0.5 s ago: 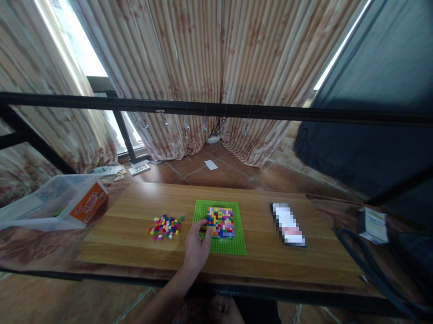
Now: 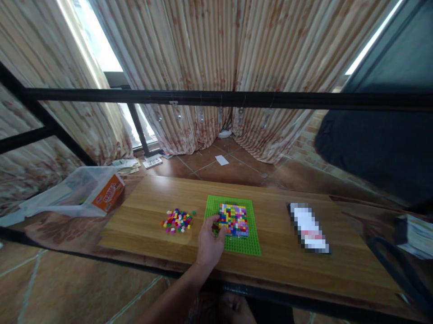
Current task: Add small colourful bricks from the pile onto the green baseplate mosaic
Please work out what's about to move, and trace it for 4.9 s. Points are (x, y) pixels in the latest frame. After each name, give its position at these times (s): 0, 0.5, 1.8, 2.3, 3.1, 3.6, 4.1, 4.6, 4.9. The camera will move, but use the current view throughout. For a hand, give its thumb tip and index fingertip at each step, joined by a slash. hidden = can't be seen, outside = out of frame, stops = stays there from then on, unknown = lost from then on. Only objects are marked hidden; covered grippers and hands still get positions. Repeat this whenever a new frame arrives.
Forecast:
left hand: (223, 227)/(219, 218) (206, 230)/(208, 222) (185, 234)/(190, 226) (179, 232)/(182, 228) (188, 226)/(190, 225) (220, 232)/(223, 229) (221, 231)/(221, 224) (221, 233)/(224, 232) (220, 233)/(224, 234)

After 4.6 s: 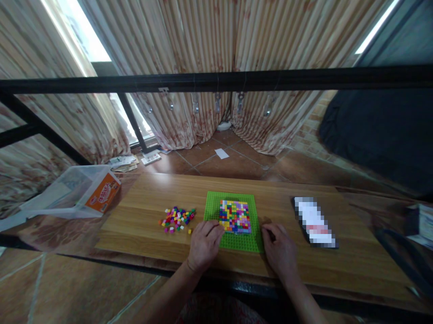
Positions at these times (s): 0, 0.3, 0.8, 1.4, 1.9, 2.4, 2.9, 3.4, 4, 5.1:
small white brick: hidden hidden hidden hidden (192, 230) (217, 228) (219, 228) (220, 228) (221, 225) hidden
left hand: (222, 231)/(225, 230) (221, 232)/(225, 232) (215, 236)/(222, 231) (178, 232)/(183, 226) (190, 232)/(194, 233) (216, 229)/(220, 231) (219, 229)/(220, 226) (218, 231)/(220, 228) (220, 224)/(220, 222) (250, 212)/(243, 196)

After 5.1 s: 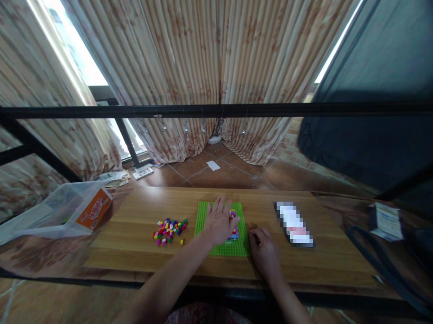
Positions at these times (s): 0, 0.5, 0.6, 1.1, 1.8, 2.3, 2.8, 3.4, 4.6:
left hand: (237, 219)/(231, 204) (241, 217)/(232, 214) (240, 216)/(232, 214) (242, 222)/(231, 220) (244, 219)/(234, 215) (183, 231)/(187, 228) (188, 224)/(192, 226) (206, 214)/(211, 216) (214, 214)/(218, 218)

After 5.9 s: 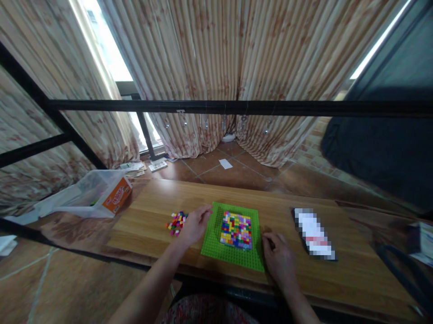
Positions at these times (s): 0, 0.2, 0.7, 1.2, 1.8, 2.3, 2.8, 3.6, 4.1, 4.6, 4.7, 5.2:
pile of small colourful bricks: (177, 223) (177, 223) (177, 223) (177, 223) (177, 223) (177, 223) (177, 223) (177, 223) (177, 223) (177, 223) (177, 223) (187, 224)
small yellow brick: hidden (194, 235) hidden hidden (225, 213) (226, 213) (225, 214) hidden hidden hidden hidden hidden
left hand: (210, 213)/(216, 210) (189, 226)/(194, 225) (193, 238)/(196, 238) (207, 223)/(214, 223) (221, 211)/(228, 214) (223, 213)/(231, 201) (223, 211)/(230, 204) (222, 211)/(228, 211) (207, 221)/(216, 216) (166, 245)/(166, 228) (176, 246)/(169, 222) (198, 237)/(189, 209)
right hand: (265, 237)/(262, 238) (265, 238)/(263, 238) (265, 238)/(263, 239) (264, 237)/(263, 238) (265, 236)/(262, 237) (265, 236)/(262, 237) (265, 236)/(262, 237) (265, 237)/(262, 238) (264, 238)/(262, 238) (231, 229)/(230, 226) (216, 226)/(213, 223) (199, 218)/(193, 221)

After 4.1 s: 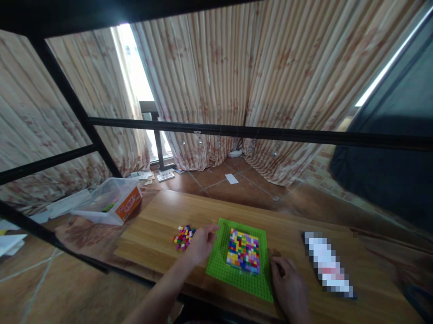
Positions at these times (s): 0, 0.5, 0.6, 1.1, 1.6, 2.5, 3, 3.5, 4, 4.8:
pile of small colourful bricks: (183, 237) (183, 237) (183, 237) (195, 239) hidden hidden hidden hidden hidden hidden
left hand: (214, 238)/(223, 233) (171, 259)/(172, 241) (180, 262)/(176, 235) (203, 254)/(196, 223) (203, 241)/(206, 232) (202, 241)/(207, 234) (202, 241)/(207, 235) (203, 241)/(206, 237) (199, 242)/(203, 239) (197, 241)/(201, 240)
right hand: (272, 263)/(270, 263) (239, 249)/(237, 245) (224, 244)/(220, 240) (205, 234)/(199, 236) (249, 236)/(246, 235) (239, 233)/(233, 225) (239, 233)/(234, 223) (231, 257)/(240, 235) (207, 242)/(202, 242) (205, 238)/(201, 244)

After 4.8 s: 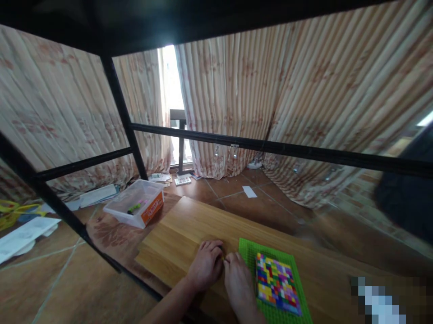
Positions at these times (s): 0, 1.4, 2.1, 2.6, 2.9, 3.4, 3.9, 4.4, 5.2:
small yellow brick: hidden (223, 257) (223, 257) (223, 257) (225, 257) (223, 254) hidden hidden (297, 279)
left hand: (219, 262)/(223, 262) (220, 258)/(223, 259) (221, 258)/(223, 259) (222, 259)/(224, 260) (221, 258)/(223, 259) (220, 256)/(221, 257) (221, 255)/(223, 255) (222, 254)/(224, 257) (210, 242)/(214, 237)
right hand: (229, 261)/(223, 267) (268, 256)/(264, 256) (267, 257)/(263, 254) (269, 260)/(263, 252) (231, 264)/(224, 259) (228, 262)/(220, 258) (227, 258)/(221, 257) (228, 263)/(220, 264) (297, 280)/(291, 277)

